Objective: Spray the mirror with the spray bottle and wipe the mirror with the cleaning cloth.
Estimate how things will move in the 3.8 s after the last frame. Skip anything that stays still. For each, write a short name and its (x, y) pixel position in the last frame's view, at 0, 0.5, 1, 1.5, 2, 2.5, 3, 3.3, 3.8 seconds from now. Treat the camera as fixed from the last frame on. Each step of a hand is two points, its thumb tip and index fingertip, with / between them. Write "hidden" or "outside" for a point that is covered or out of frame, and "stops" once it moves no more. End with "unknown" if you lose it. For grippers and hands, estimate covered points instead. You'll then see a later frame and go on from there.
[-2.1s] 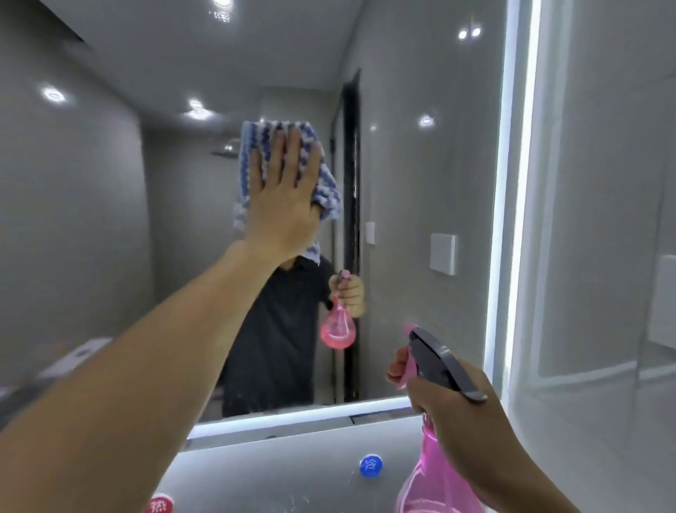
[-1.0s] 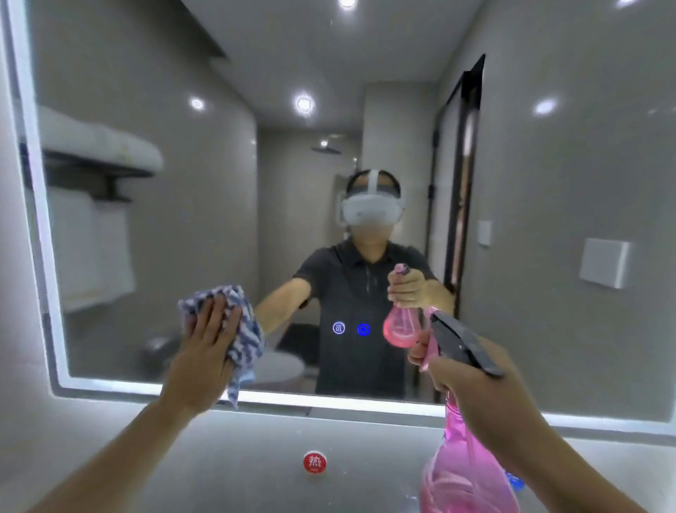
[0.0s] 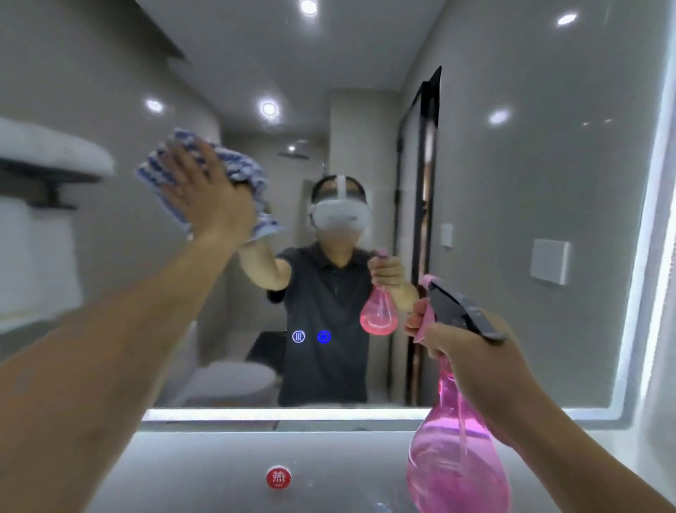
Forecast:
blue and white striped cleaning cloth: (209, 185) (268, 167) (292, 232) (417, 246) (391, 159) (471, 204) (489, 353) (506, 227) (444, 195)
pink spray bottle with gray trigger head: (452, 404) (502, 358) (455, 285) (541, 356) (606, 382) outside outside outside outside
left hand: (232, 178)/(192, 139) (288, 162)/(272, 117) (301, 251)/(327, 222) (437, 267)/(462, 228) (424, 163)/(407, 112) (494, 219)/(515, 178) (507, 384)/(525, 364) (530, 243)/(551, 196) (468, 203)/(474, 152)
right hand: (421, 336)/(418, 340) (466, 313)/(464, 313) (420, 222)/(424, 223) (502, 285)/(511, 296) (572, 315)/(566, 311) (642, 342)/(631, 341) (664, 377)/(651, 376) (661, 386)/(652, 378) (646, 334)/(633, 328)

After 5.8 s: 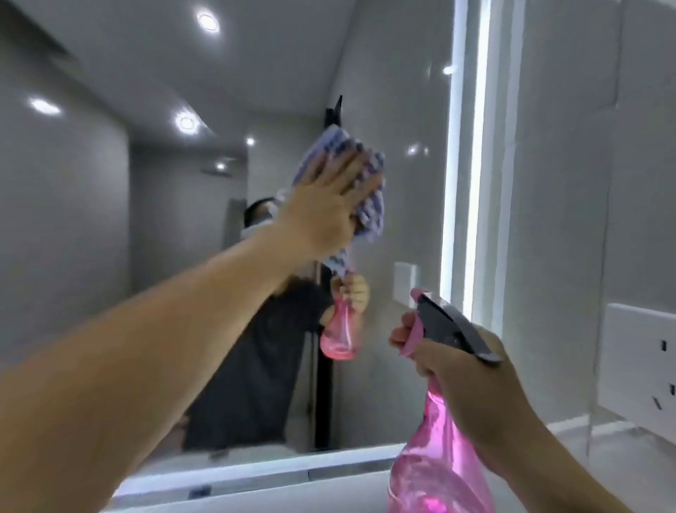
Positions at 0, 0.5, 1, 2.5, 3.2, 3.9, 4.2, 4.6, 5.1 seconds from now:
blue and white striped cleaning cloth: (338, 193) (248, 317) outside outside outside outside outside outside outside
pink spray bottle with gray trigger head: (437, 421) (166, 466) outside outside outside hidden hidden hidden hidden
left hand: (361, 196)/(380, 152) (255, 351)/(285, 317) outside outside outside outside outside outside outside
right hand: (410, 360)/(404, 354) (225, 381)/(215, 411) outside outside outside outside outside outside outside

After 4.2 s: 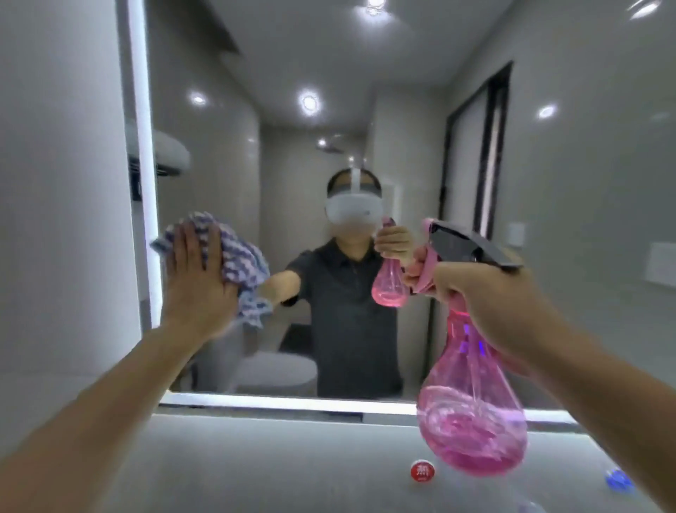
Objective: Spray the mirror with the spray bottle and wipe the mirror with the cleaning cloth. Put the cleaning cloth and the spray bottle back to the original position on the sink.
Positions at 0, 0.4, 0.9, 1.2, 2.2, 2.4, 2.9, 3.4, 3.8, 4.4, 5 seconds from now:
blue and white striped cleaning cloth: (220, 262) (274, 348) (391, 265) (372, 168) outside outside outside outside outside outside outside
pink spray bottle with gray trigger head: (467, 354) (463, 382) (557, 390) (627, 395) outside outside outside outside outside outside outside
left hand: (242, 262)/(208, 226) (279, 374)/(301, 326) (418, 283)/(431, 235) (401, 177)/(398, 126) outside outside outside outside outside outside outside
right hand: (430, 291)/(425, 299) (427, 306)/(435, 315) (521, 328)/(553, 343) (602, 321)/(607, 324) outside outside outside outside outside outside outside

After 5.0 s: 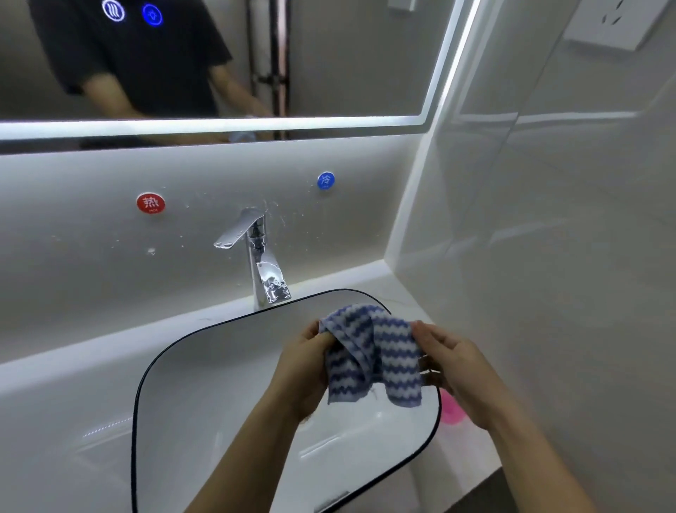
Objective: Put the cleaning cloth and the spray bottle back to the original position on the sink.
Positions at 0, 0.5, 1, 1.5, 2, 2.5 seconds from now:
blue and white striped cleaning cloth: (372, 353) (400, 322) (395, 283) (383, 277) stops
pink spray bottle with gray trigger head: (451, 405) (451, 405) (451, 405) (451, 405) (451, 405) (419, 311)
left hand: (340, 330)/(351, 323) (367, 289)/(380, 283) (392, 263)/(390, 257) (387, 271)/(383, 273) (393, 307)/(402, 309) (393, 298)/(399, 296)
right hand: (417, 327)/(392, 328) (424, 294)/(424, 267) (413, 247)/(416, 247) (423, 295)/(421, 293) (460, 430)/(458, 380) (428, 301)/(428, 297)

